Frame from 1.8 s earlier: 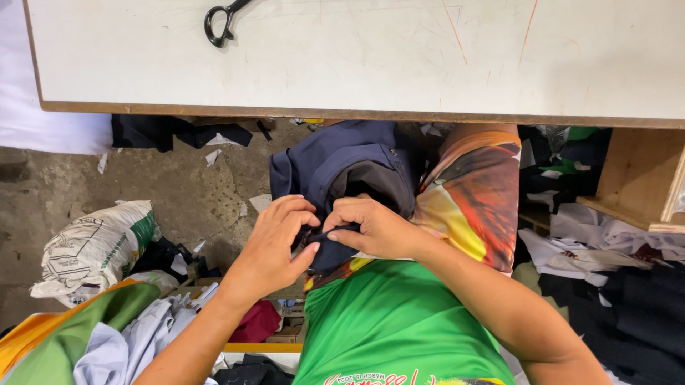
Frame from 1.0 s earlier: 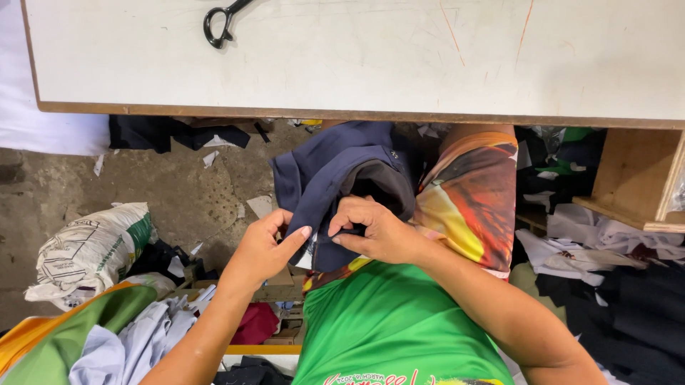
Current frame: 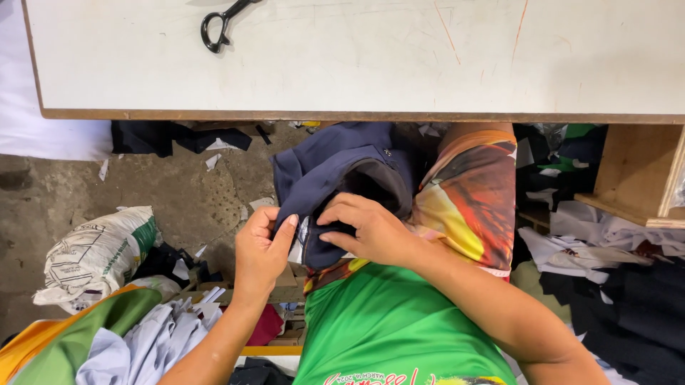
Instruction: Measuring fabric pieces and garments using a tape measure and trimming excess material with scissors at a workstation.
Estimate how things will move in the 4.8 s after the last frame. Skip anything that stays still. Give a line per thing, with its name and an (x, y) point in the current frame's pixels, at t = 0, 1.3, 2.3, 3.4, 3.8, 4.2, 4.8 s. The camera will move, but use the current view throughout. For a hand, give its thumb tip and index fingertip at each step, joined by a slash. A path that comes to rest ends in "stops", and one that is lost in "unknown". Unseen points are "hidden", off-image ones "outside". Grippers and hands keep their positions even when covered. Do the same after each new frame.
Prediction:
navy blue shorts: (337, 182) (481, 204) (484, 205) (498, 196) (538, 216) stops
left hand: (289, 215)/(291, 220) (470, 217)/(467, 200) (566, 229)/(559, 229) (599, 256)/(588, 250) (574, 226)/(555, 241) (573, 220)/(566, 221) (567, 232)/(553, 237)
right hand: (321, 237)/(319, 224) (570, 251)/(529, 212) (611, 278)/(599, 255) (610, 269)/(594, 253) (618, 268)/(603, 247) (619, 269)/(603, 245) (597, 279)/(577, 242)

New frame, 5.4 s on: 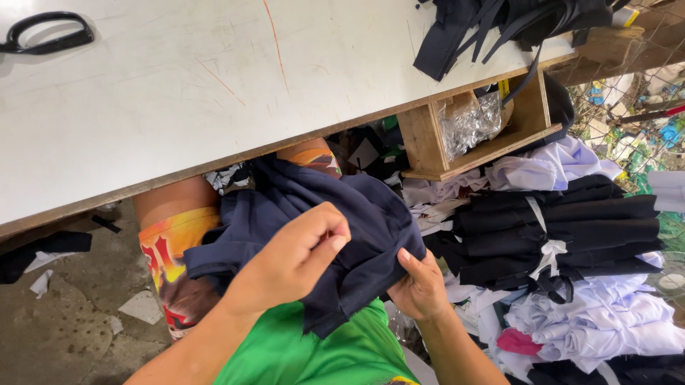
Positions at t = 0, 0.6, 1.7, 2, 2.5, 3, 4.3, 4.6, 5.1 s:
navy blue shorts: (353, 225) (292, 211) (298, 213) (299, 218) (298, 235) (297, 228) (163, 291) (188, 293) (237, 258)
left hand: (340, 236)/(340, 248) (349, 232)/(345, 241) (352, 264)/(346, 242) (356, 297)/(348, 245) (353, 304)/(367, 284) (333, 314)/(343, 262) outside (68, 304)/(22, 327) (213, 294)/(208, 305)
right hand: (401, 251)/(384, 229) (388, 254)/(368, 228) (395, 254)/(373, 231) (399, 251)/(379, 227) (424, 252)/(376, 239) (366, 242)/(355, 213) (263, 205)/(272, 220) (268, 216)/(274, 231) (224, 240)/(216, 251)

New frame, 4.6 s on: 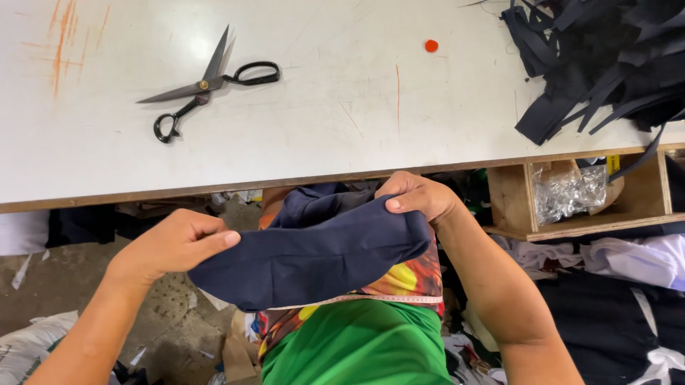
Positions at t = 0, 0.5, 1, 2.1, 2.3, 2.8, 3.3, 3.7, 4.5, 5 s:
navy blue shorts: (310, 251) (347, 238) (327, 230) (295, 258) (294, 257) (296, 259) (286, 236) stops
left hand: (236, 236)/(207, 243) (323, 261)/(316, 270) (305, 251)/(312, 254) (242, 307)/(224, 324) (245, 304)/(230, 305) (293, 252)/(297, 253) (272, 252)/(276, 257) stops
right hand: (383, 208)/(382, 223) (343, 221)/(334, 229) (329, 176)/(319, 171) (331, 186)/(359, 187) (326, 189)/(353, 191) (275, 204)/(277, 206) (305, 261)/(302, 246) (304, 258)/(302, 250) (300, 254)/(301, 253) (299, 255)/(298, 252)

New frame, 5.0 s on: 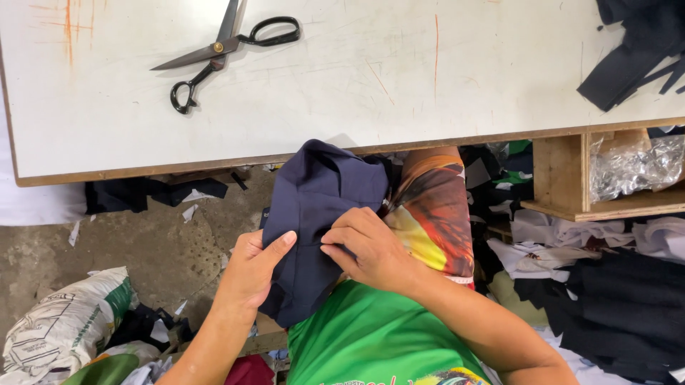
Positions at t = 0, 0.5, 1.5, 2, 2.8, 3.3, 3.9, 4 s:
navy blue shorts: (316, 219) (314, 220) (408, 204) (441, 219) (462, 221) (459, 214) (484, 205) (489, 198)
left hand: (292, 234)/(298, 244) (285, 227)/(297, 241) (340, 257)/(348, 230) (441, 307)/(462, 291) (448, 275)/(447, 266) (455, 268)/(467, 255) (502, 250)/(543, 212) (500, 247)/(517, 219)
right hand: (325, 244)/(325, 240) (340, 231)/(339, 234) (516, 181)/(520, 153) (503, 260)/(480, 256) (511, 286)/(509, 259) (510, 266)/(517, 240) (524, 260)/(539, 227) (529, 250)/(546, 213)

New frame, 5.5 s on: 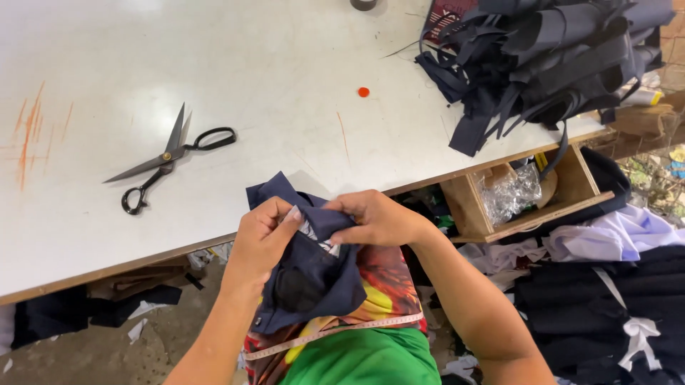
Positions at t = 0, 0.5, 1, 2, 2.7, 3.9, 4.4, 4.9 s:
navy blue shorts: (308, 262) (313, 254) (372, 237) (372, 272) (264, 276) (247, 282) (240, 285) (241, 284)
left hand: (299, 215)/(298, 226) (306, 201)/(308, 217) (347, 230)/(335, 234) (281, 268)/(275, 274) (332, 277)/(314, 251) (288, 249)/(292, 256) (293, 261)/(293, 262) (286, 261)/(292, 265)
right hand: (333, 241)/(317, 212) (361, 202)/(333, 207) (432, 191)/(444, 206) (480, 209)/(476, 207) (325, 245)/(321, 253) (302, 257)/(302, 260) (301, 260)/(300, 256) (305, 264)/(304, 261)

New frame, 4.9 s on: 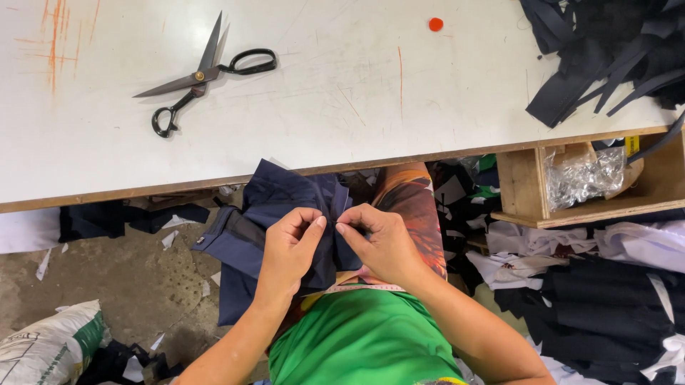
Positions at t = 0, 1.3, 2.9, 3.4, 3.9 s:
navy blue shorts: (268, 227) (298, 245) stops
pale pink tape measure: (364, 287) (364, 287) (130, 324) (124, 310) (232, 303)
right hand: (341, 226)/(340, 222) (401, 238)/(395, 232) (361, 222)/(354, 222) (279, 257)/(279, 258) (273, 261)/(267, 246)

